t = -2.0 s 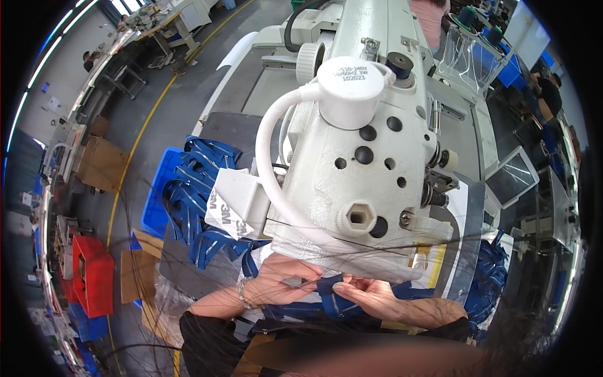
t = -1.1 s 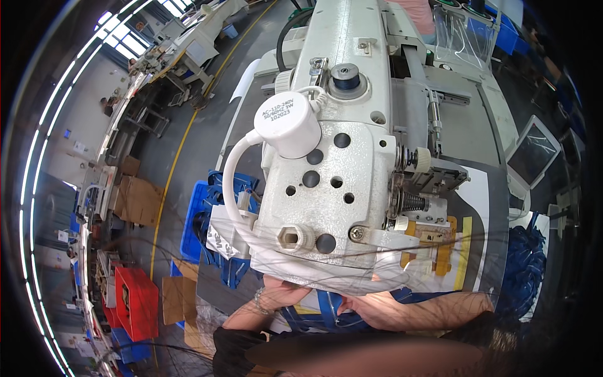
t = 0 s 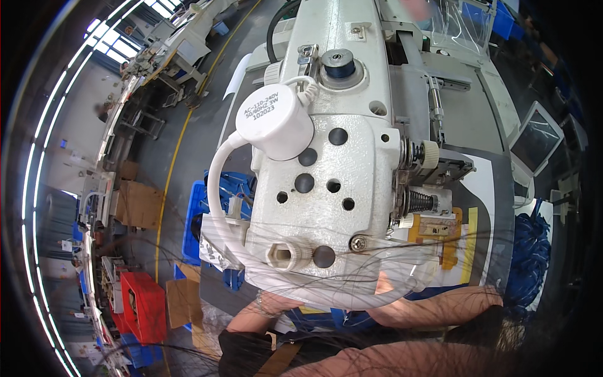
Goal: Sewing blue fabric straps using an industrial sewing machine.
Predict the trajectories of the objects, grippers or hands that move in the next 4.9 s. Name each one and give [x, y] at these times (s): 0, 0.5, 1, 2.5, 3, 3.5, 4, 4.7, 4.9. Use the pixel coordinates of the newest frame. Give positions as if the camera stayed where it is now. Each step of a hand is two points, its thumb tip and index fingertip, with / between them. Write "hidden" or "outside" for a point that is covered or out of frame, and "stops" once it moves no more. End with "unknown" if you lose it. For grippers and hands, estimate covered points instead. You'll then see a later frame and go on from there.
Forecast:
blue zipper strap: [339, 318] [338, 318] [336, 313] [334, 303] [334, 301] [333, 301] [276, 298] [257, 282] [257, 282]
right hand: [349, 296]/[352, 295] [345, 298]/[349, 298] [353, 305]/[344, 298] [356, 301]/[349, 303] [355, 299]/[351, 303] [354, 300]/[349, 299] [354, 325]/[344, 320] [384, 302]/[387, 291] [416, 285]/[438, 270]

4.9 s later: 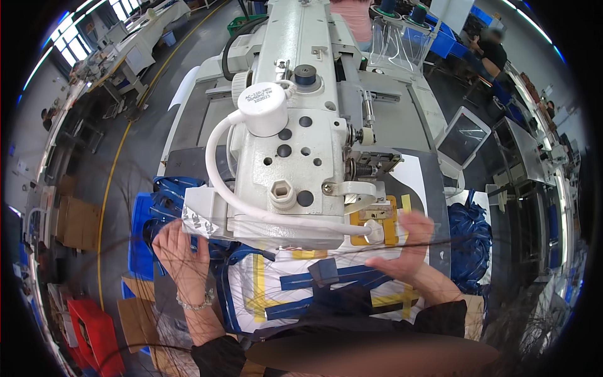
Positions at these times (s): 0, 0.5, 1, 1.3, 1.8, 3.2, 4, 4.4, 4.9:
dark navy fabric piece with tab: [324, 273] [324, 273] [322, 274] [319, 274] [321, 275] [306, 273] stops
white gooseneck sewing lamp: [247, 209] [245, 210] [235, 213] stops
left hand: [197, 236]/[186, 215] [215, 245]/[209, 238] [299, 284]/[299, 270] [279, 267]/[277, 253] [276, 274]/[277, 263] [307, 272]/[296, 271] [309, 271]/[299, 271] [310, 273]/[298, 271] [304, 271]/[301, 271]
right hand: [368, 254]/[384, 235] [369, 237]/[369, 208] [353, 273]/[344, 263] [343, 276]/[329, 270] [328, 271]/[329, 267] [310, 280]/[309, 272] [312, 276]/[311, 271] stops

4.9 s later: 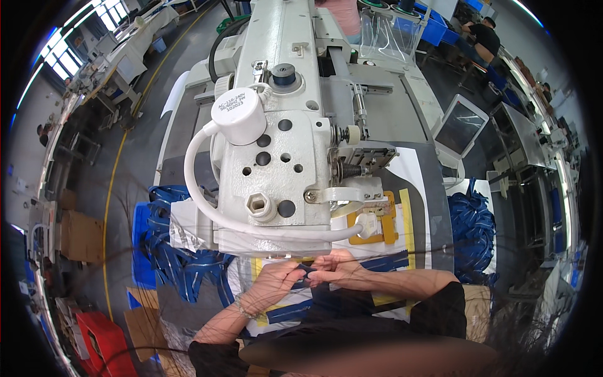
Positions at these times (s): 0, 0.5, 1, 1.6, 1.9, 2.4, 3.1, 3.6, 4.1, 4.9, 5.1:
left hand: [303, 273]/[301, 273] [305, 272]/[300, 274] [310, 283]/[301, 282] [308, 275]/[301, 280] [302, 269]/[302, 273] [303, 269]/[300, 274] [307, 280]/[304, 259] [313, 281]/[303, 253] [309, 278]/[298, 257] [306, 253]/[301, 235] [303, 253]/[303, 236]
right hand: [312, 276]/[313, 274] [311, 277]/[313, 274] [313, 283]/[320, 279] [309, 274]/[317, 275] [308, 277]/[318, 277] [308, 275]/[317, 276] [308, 243]/[315, 248] [311, 244]/[312, 246] [337, 258]/[323, 252] [336, 254]/[326, 247] [337, 251]/[329, 246]

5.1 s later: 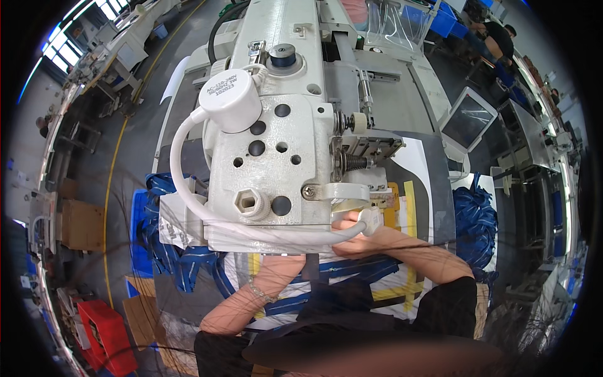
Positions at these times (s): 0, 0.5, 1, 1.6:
left hand: [302, 244]/[302, 226] [299, 244]/[302, 228] [297, 262]/[298, 244] [302, 324]/[316, 296]
right hand: [338, 243]/[329, 237] [332, 252]/[314, 243] [335, 252]/[322, 242] [360, 316]/[346, 306]

